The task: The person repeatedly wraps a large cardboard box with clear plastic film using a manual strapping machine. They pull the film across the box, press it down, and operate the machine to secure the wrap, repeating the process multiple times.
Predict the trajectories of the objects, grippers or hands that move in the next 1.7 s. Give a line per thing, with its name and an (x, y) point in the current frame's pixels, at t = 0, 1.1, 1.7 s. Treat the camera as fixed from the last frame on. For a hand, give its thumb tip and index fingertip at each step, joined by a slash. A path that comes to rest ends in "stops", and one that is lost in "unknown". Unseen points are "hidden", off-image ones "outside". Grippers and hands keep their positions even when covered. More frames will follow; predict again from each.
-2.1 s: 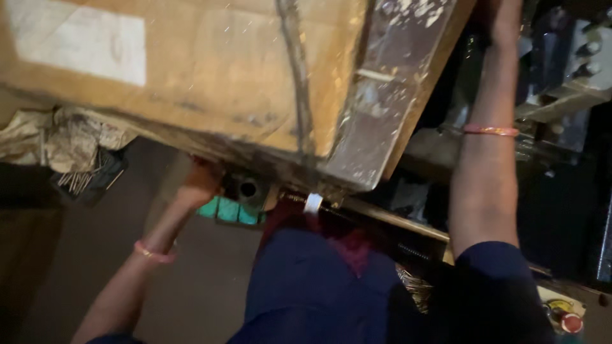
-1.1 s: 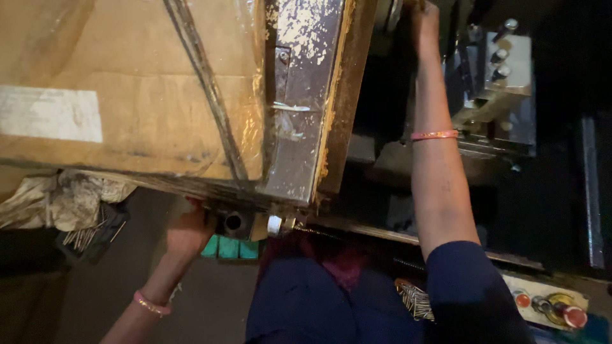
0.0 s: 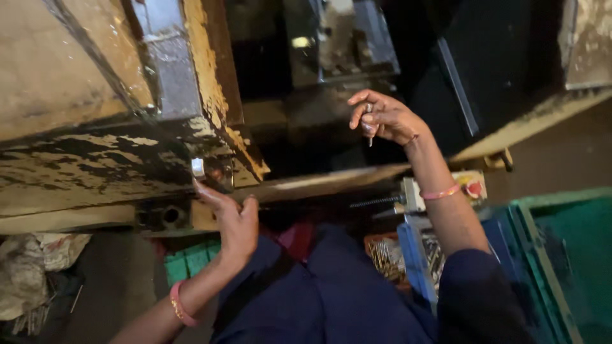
cardboard-covered sliding machine door: (86, 110) (308, 134) (295, 141)
left hand: (252, 196)/(198, 181) (448, 200)/(452, 145) (366, 209)/(374, 211)
right hand: (364, 121)/(351, 106) (451, 255)/(461, 255) (449, 210)/(442, 197)

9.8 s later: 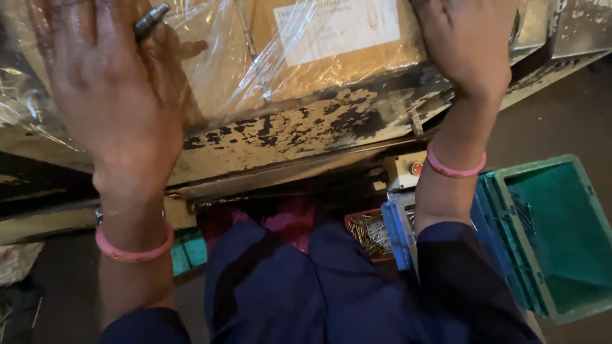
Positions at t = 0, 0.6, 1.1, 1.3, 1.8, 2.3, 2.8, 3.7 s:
cardboard-covered sliding machine door: (282, 72) (282, 72) (282, 72) (282, 72) (281, 50) (269, 37) (71, 47) outside
steel pin: (149, 21) (178, 31) (344, 118) (390, 142) (496, 136) (488, 121) (406, 94) outside
left hand: (148, 44)/outside (185, 40)/outside (336, 113)/(343, 55) (393, 154)/(417, 107) (453, 118)/(449, 106) (463, 97)/(457, 108) (325, 105)/(323, 125) (183, 142)/(193, 163)
right hand: outside/(433, 1) (415, 6)/outside (374, 124)/(382, 104) (375, 169)/(380, 149) (519, 134)/(501, 130) (508, 120)/(491, 115) (418, 87)/(405, 87) outside

